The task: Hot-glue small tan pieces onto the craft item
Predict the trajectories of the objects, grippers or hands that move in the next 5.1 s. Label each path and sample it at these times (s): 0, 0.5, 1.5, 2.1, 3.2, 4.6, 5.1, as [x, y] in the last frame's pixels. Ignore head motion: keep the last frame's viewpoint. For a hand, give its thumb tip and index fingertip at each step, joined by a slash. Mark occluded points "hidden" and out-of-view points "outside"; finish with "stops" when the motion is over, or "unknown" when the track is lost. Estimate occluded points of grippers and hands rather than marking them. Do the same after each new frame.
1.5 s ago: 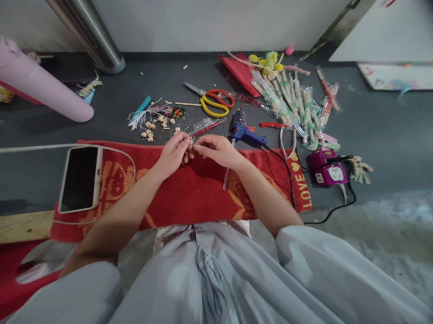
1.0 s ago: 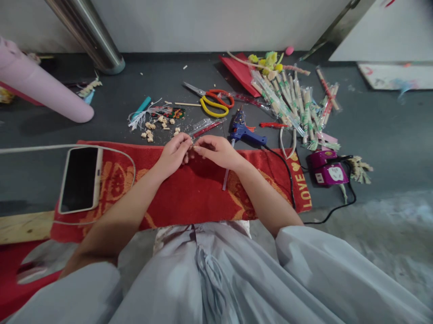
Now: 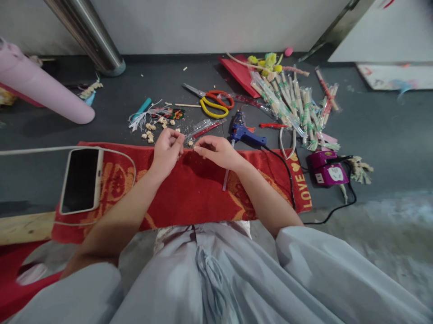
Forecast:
small tan craft item: [189, 149] [189, 150] [195, 146] stops
left hand: [187, 133]/[179, 139] [189, 134]/[182, 130] [197, 142]/[193, 149] [198, 143]/[195, 151] [199, 146]/[198, 151] stops
right hand: [194, 149]/[195, 151] [193, 149]/[195, 150] [196, 148]/[191, 144] [198, 148]/[195, 148] [197, 150]/[196, 149] [246, 135]/[243, 126] [246, 139]/[248, 130]

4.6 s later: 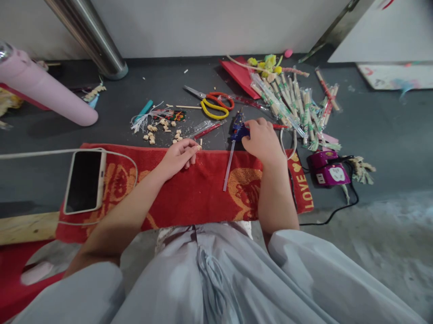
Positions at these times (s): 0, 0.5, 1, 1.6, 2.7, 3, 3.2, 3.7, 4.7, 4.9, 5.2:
blue hot glue gun: [242, 131] [240, 133] [237, 127] [234, 117] [225, 119] [221, 122] [217, 128] [214, 130] [220, 116] stops
small tan craft item: [198, 148] [199, 148] [200, 148] [200, 148] [199, 147] [197, 145] [198, 145] [195, 143] [204, 159] stops
left hand: [201, 148]/[199, 150] [201, 149]/[199, 151] [201, 149]/[199, 151] [201, 149]/[199, 151] [199, 147]/[199, 150] [197, 145]/[198, 147] [199, 145]/[197, 148] [198, 143]/[194, 147] [200, 163]/[202, 159] [198, 164]/[201, 161] [197, 164]/[201, 163]
right hand: [246, 136]/[244, 127] [247, 140]/[249, 131] [241, 135]/[244, 126] [228, 128]/[236, 120] [213, 134]/[221, 140] [211, 135]/[222, 149] [208, 139]/[217, 146] [207, 140]/[216, 147] [204, 146]/[210, 135] [202, 149]/[212, 140] [200, 152]/[210, 140]

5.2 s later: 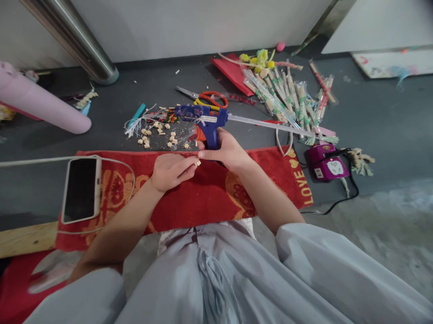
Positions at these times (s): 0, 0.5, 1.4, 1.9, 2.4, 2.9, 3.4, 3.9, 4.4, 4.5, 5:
blue hot glue gun: [208, 117] [202, 122] [225, 117] [215, 127] stops
small tan craft item: [198, 163] [201, 166] [170, 131] [171, 131] [173, 133] stops
left hand: [192, 166]/[197, 165] [198, 170]/[200, 167] [170, 131]/[175, 133] [170, 131]/[175, 135] [172, 134]/[177, 136] [173, 133]/[177, 137] [173, 133]/[177, 137] [173, 133]/[177, 137] [174, 134]/[178, 138] stops
right hand: [193, 155]/[204, 142] [189, 160]/[196, 142] [214, 135]/[220, 146] [208, 141]/[217, 158] [207, 143]/[216, 158] [207, 143]/[217, 158] [207, 143]/[219, 157] [208, 143]/[219, 155] [208, 144]/[218, 152] stops

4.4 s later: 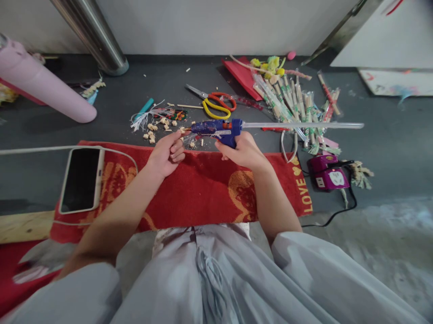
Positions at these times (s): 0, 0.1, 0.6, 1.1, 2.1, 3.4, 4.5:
blue hot glue gun: [223, 129] [223, 129] [223, 129] [223, 129] [245, 114] [240, 135] [240, 135]
right hand: [216, 144]/[224, 153] [216, 144]/[225, 153] [216, 144]/[224, 151] [216, 144]/[223, 150] [240, 126]/[243, 116] [237, 115]/[235, 115] [219, 90]/[219, 90]

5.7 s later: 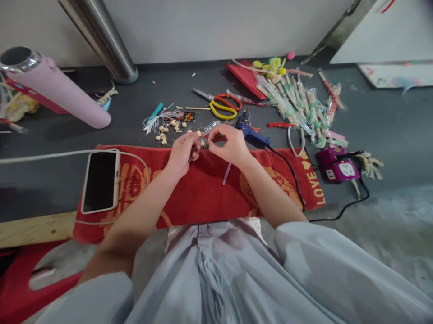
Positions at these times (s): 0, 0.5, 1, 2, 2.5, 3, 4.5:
small tan craft item: [200, 134] [201, 134] [201, 135] [207, 138] [208, 138] [209, 138] [205, 135]
left hand: [198, 135]/[203, 136] [201, 134]/[203, 136] [201, 135]/[202, 137] [209, 137]/[208, 145] [209, 137]/[208, 145] [210, 137]/[207, 146] [206, 134]/[207, 138]

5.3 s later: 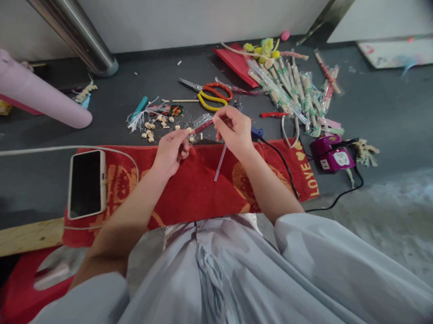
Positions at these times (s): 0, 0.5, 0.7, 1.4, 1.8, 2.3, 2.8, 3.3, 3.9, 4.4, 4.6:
small tan craft item: [190, 131] [196, 136] [197, 139] [198, 141] [198, 141] [197, 139] stops
left hand: [191, 129]/[192, 135] [197, 137]/[193, 142] [199, 141]/[196, 145] [201, 143]/[196, 146] [202, 143]/[196, 147] [199, 137]/[191, 149] [196, 137]/[194, 147] [194, 136]/[193, 143] [198, 138]/[191, 137] [194, 134]/[192, 137] [198, 137]/[192, 138]
right hand: [213, 114]/[213, 124] [199, 138]/[194, 130] [198, 143]/[193, 139] [197, 144]/[196, 144] [198, 144]/[195, 142] [199, 143]/[192, 138] [196, 142]/[193, 140] [196, 141]/[192, 138] [196, 141]/[191, 134] [199, 138]/[192, 135] [198, 138]/[190, 134]

